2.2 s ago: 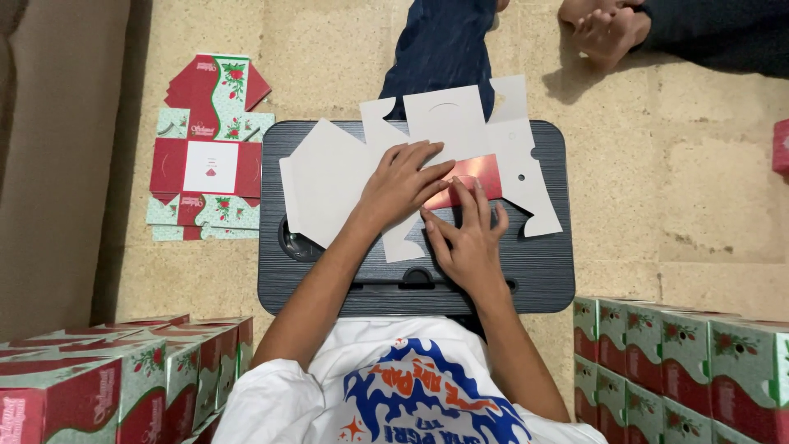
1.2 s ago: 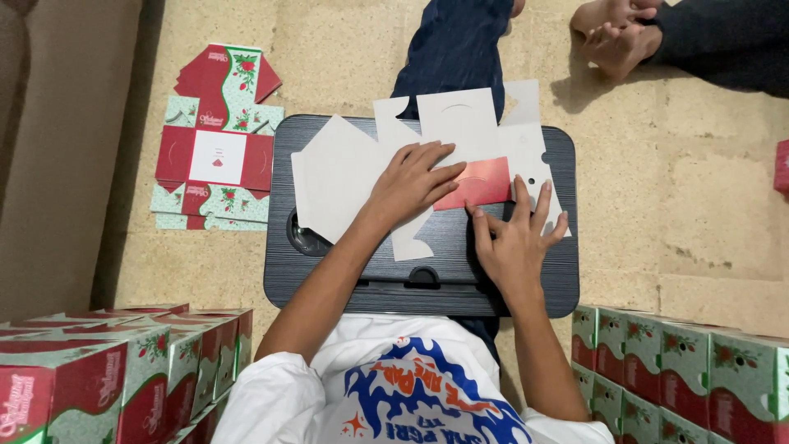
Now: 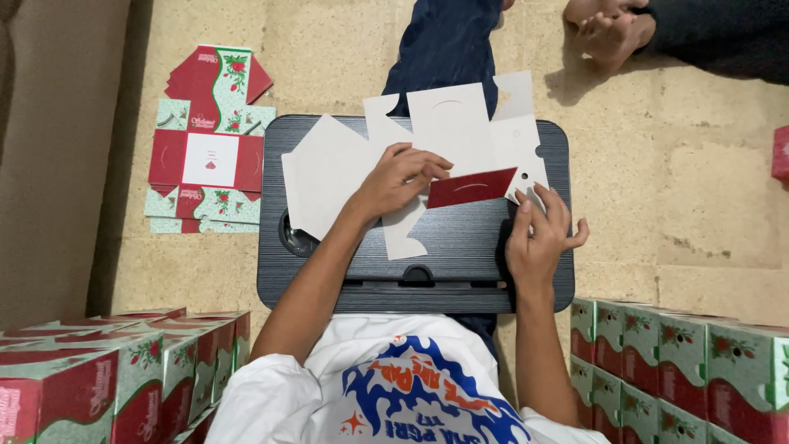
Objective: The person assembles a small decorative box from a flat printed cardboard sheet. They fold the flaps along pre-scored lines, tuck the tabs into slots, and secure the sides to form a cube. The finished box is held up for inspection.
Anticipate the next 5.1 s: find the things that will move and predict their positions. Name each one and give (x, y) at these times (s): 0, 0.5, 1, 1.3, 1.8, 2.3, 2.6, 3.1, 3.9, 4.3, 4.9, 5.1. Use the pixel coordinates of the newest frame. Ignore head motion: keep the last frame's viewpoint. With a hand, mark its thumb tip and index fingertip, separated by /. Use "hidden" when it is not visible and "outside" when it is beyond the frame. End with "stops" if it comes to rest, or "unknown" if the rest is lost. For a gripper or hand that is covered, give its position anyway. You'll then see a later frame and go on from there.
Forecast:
flat die-cut cardboard box blank: (428, 171) (429, 171) (435, 180) (439, 196) (444, 215) (441, 216) (440, 215) (442, 215) (443, 216) (444, 215) (455, 191) (459, 179)
left hand: (442, 174)/(451, 178) (455, 227)/(443, 208) (437, 171)/(419, 179) (435, 180)/(436, 159) (441, 213)/(438, 184) (437, 214)/(438, 185) (439, 212)/(439, 182) (438, 212)/(439, 183) (440, 212)/(440, 183) (438, 213)/(436, 185) (448, 186)/(449, 148) (451, 174)/(451, 137)
right hand: (525, 204)/(514, 195) (500, 115)/(495, 100) (535, 112)/(504, 120) (499, 171)/(498, 161) (505, 202)/(480, 177) (436, 199)/(434, 178) (445, 191)/(438, 177) (473, 186)/(460, 180) (511, 175)/(496, 172) (528, 174)/(510, 165) (498, 189)/(509, 161) (430, 271)/(429, 223)

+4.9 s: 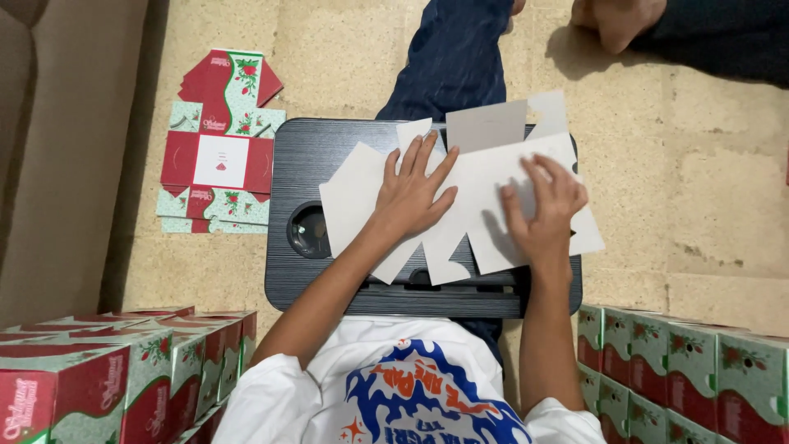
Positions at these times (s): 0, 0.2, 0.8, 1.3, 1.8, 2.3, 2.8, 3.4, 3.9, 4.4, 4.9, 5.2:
flat die-cut cardboard box blank: (462, 195) (467, 183) (464, 183) (464, 181) (464, 180) (462, 179) (466, 179) (462, 176) stops
left hand: (455, 189)/(457, 152) (459, 177)/(459, 141) (458, 176)/(459, 139) (457, 176)/(459, 140) (458, 177)/(458, 140) (460, 175)/(457, 136) (461, 175)/(460, 144) (444, 200)/(455, 171) (445, 199)/(457, 173) (445, 200)/(456, 173) (443, 173)/(454, 167) (458, 229)/(458, 181)
right hand: (505, 193)/(517, 165) (436, 274)/(436, 226) (440, 278)/(436, 238) (440, 270)/(434, 247) (444, 265)/(438, 258) (456, 257)/(445, 251) (452, 228)/(450, 229) (428, 254)/(425, 231) (447, 232)/(442, 235) (477, 224)/(466, 227) (480, 222)/(466, 222) (482, 187)/(470, 181)

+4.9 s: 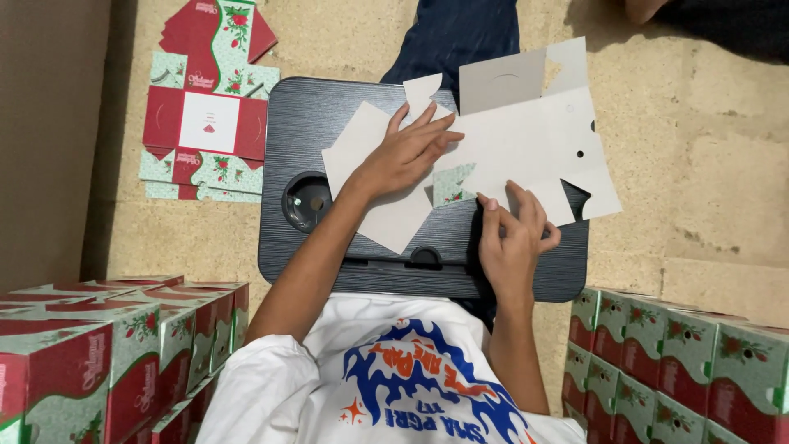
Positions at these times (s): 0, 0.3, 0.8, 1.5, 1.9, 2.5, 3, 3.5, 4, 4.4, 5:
flat die-cut cardboard box blank: (470, 155) (471, 153) (469, 153) (472, 154) (471, 155) (472, 155) (472, 154) (487, 156) stops
left hand: (454, 147)/(465, 141) (467, 209)/(468, 157) (455, 147)/(434, 140) (423, 104)/(404, 75) (414, 99)/(403, 69) (425, 119)/(410, 71) (429, 115)/(431, 116) (428, 152)/(428, 132) stops
right hand: (491, 202)/(474, 201) (498, 165)/(483, 158) (457, 103)/(453, 86) (469, 94)/(452, 88) (469, 92)/(452, 90) (468, 96)/(452, 94) (467, 101)/(452, 103) (444, 148)/(436, 136) (444, 153)/(429, 133) (458, 149)/(444, 134) (473, 142)/(459, 129)

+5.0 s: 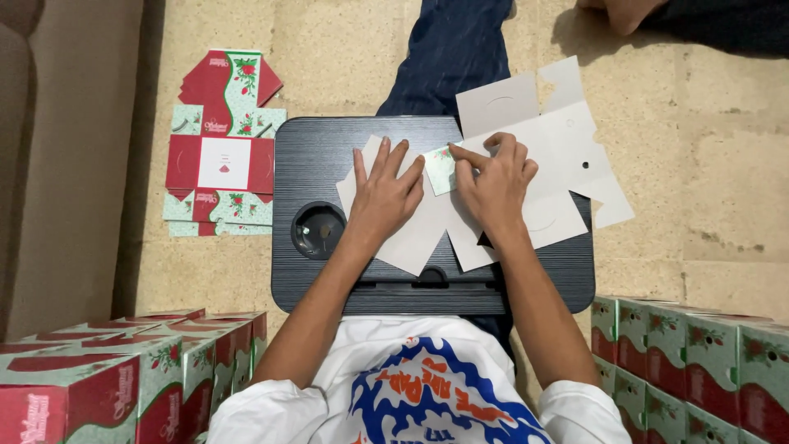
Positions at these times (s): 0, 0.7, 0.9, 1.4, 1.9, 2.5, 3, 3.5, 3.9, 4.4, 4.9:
flat die-cut cardboard box blank: (482, 180) (479, 179) (479, 178) (473, 175) (492, 173) (501, 170) (497, 162) (494, 159) stops
left hand: (419, 179)/(425, 161) (426, 179)/(428, 163) (426, 178)/(426, 148) (426, 177)/(424, 146) (450, 182)/(442, 152) (454, 207)/(453, 180) (451, 200)/(451, 168) (454, 204)/(452, 167) stops
right hand: (467, 164)/(453, 153) (484, 151)/(473, 140) (478, 147)/(476, 136) (411, 283)/(403, 247) (439, 247)/(450, 236) (430, 254)/(435, 236) (417, 278)/(412, 258) (418, 272)/(411, 259) (426, 259)/(428, 261) (453, 241)/(456, 251) (476, 223)/(479, 237)

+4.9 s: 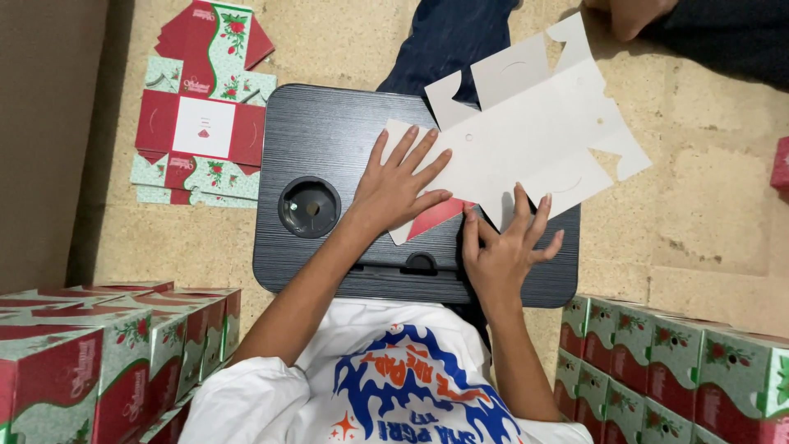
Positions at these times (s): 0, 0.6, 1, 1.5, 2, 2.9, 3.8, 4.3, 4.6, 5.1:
left hand: (450, 196)/(450, 154) (439, 179)/(448, 155) (439, 181)/(417, 134) (413, 168)/(377, 116) (420, 193)/(416, 167) (384, 189)/(367, 163) (377, 180)/(366, 159) stops
right hand: (469, 213)/(469, 228) (467, 218)/(471, 205) (460, 221)/(470, 212) (456, 227)/(455, 218) (452, 224)/(456, 215) (385, 173)/(377, 165) (401, 160)/(399, 169) (440, 142)/(434, 159) (447, 136)/(438, 160) (455, 133)/(442, 145)

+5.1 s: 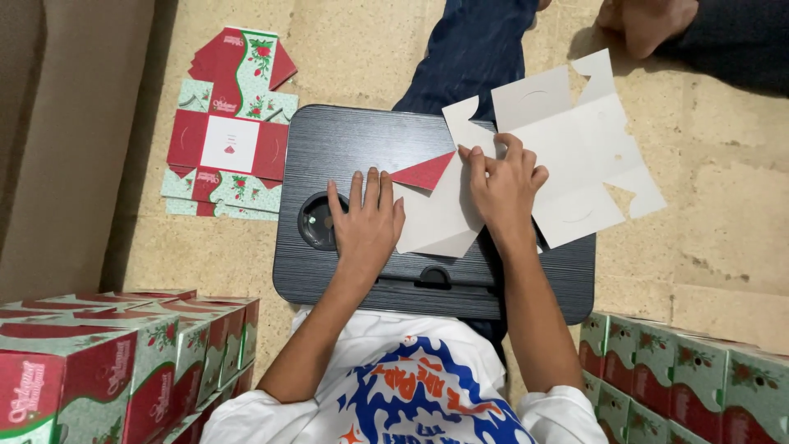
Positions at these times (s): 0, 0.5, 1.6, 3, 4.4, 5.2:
flat die-cut cardboard box blank: (512, 170) (511, 174) (467, 158) (409, 133) (406, 130) (465, 178)
left hand: (399, 198)/(387, 175) (401, 202)/(400, 184) (441, 278)/(433, 256) (423, 249)/(427, 243) (438, 247)/(440, 244) (348, 212)/(355, 194)
right hand: (473, 152)/(460, 163) (454, 169)/(453, 151) (463, 301)/(459, 262) (431, 282)/(424, 260) (509, 229)/(499, 233) (586, 231)/(592, 206)

